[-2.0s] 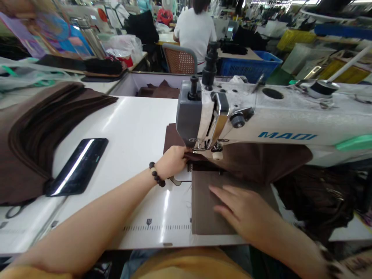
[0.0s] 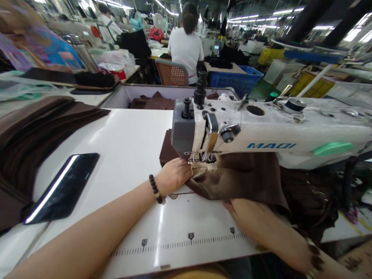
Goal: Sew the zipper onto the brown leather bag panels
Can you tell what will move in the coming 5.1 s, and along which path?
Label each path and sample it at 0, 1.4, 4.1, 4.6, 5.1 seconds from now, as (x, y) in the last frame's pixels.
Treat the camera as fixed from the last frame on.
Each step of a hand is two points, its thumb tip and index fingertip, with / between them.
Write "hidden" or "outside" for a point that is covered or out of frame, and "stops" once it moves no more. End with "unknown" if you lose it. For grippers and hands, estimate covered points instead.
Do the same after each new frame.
brown leather bag panel with zipper: (230, 172) (224, 174) (221, 175) stops
left hand: (194, 173)/(190, 177) (195, 188)/(189, 168) stops

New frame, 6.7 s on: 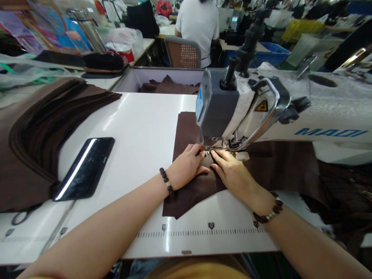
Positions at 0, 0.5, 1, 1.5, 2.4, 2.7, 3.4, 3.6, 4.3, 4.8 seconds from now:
brown leather bag panel with zipper: (245, 164) (242, 164) (226, 205) (225, 203) (229, 222) (230, 230) (256, 212) (258, 217) (230, 229) (227, 230)
left hand: (211, 171)/(206, 156) (206, 168)/(205, 155) (209, 181)/(208, 167) (211, 183)/(212, 167) outside/(202, 255) (180, 274)/(201, 258) (221, 271)/(220, 258) (228, 268)/(221, 263) (173, 237)/(174, 232) (212, 276)/(217, 219)
right hand: (214, 163)/(209, 152) (220, 167)/(224, 151) (219, 182)/(212, 168) (218, 182)/(211, 165) (220, 177)/(214, 185) outside/(220, 228) (269, 264)/(260, 249) (271, 278)/(249, 252) outside/(223, 264) (235, 224)/(219, 200)

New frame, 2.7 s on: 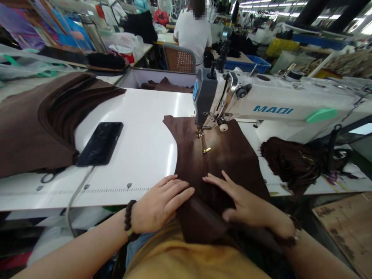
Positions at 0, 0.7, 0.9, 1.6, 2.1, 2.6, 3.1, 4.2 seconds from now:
brown leather bag panel with zipper: (214, 174) (232, 166) (232, 165) (215, 179) (213, 180) (212, 178) (211, 173) (208, 156)
left hand: (180, 200)/(194, 190) (207, 198)/(207, 194) (212, 193)/(207, 197) (177, 165)/(177, 170) (202, 212)/(206, 178) (210, 206)/(208, 179) (209, 198)/(206, 172) (203, 179)/(205, 163)
right hand: (218, 212)/(207, 176) (240, 198)/(236, 195) (237, 195)/(227, 194) (240, 230)/(209, 198) (218, 171)/(207, 160) (213, 162)/(207, 153) (209, 158)/(206, 148) (211, 159)/(206, 144)

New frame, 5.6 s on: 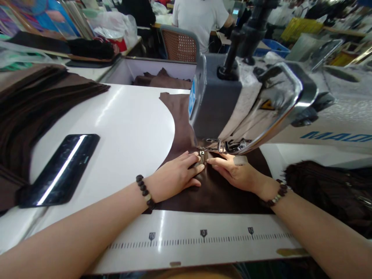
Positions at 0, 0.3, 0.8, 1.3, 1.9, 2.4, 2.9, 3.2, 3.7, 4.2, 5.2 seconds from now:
brown leather bag panel with zipper: (208, 159) (208, 157) (208, 152) (207, 152) (219, 163) (224, 180) (223, 183) (223, 185) (223, 184) (222, 184) (221, 179)
left hand: (201, 183)/(205, 168) (202, 182)/(205, 166) (202, 175)/(204, 160) (202, 174)/(204, 159) (197, 166)/(195, 162) (207, 180)/(199, 158) (208, 187)/(200, 158) (209, 189)/(200, 159) (208, 189)/(203, 160) (207, 187)/(205, 157) (208, 182)/(202, 158)
right hand: (215, 166)/(206, 162) (216, 165)/(208, 165) (216, 159)/(211, 162) (216, 159)/(210, 160) (222, 172)/(230, 158) (213, 173)/(210, 158) (210, 173)/(207, 155) (211, 174)/(207, 156) (211, 171)/(207, 156) (211, 171)/(207, 156) (210, 167)/(206, 153)

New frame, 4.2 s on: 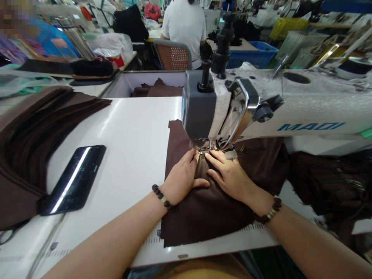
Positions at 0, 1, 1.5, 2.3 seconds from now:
brown leather bag panel with zipper: (221, 180) (220, 176) (219, 174) (208, 179)
left hand: (208, 185)/(203, 157) (208, 180)/(201, 158) (207, 179)/(200, 156) (190, 195)/(178, 163)
right hand: (210, 169)/(205, 155) (208, 165)/(204, 153) (208, 164)/(204, 153) (232, 172)/(228, 160)

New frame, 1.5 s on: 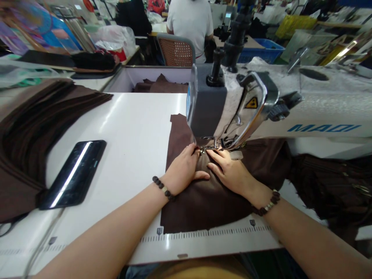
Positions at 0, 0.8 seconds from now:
brown leather bag panel with zipper: (221, 174) (210, 178)
left hand: (209, 178)/(202, 155) (191, 195)/(180, 161)
right hand: (210, 163)/(206, 152) (235, 172)/(231, 160)

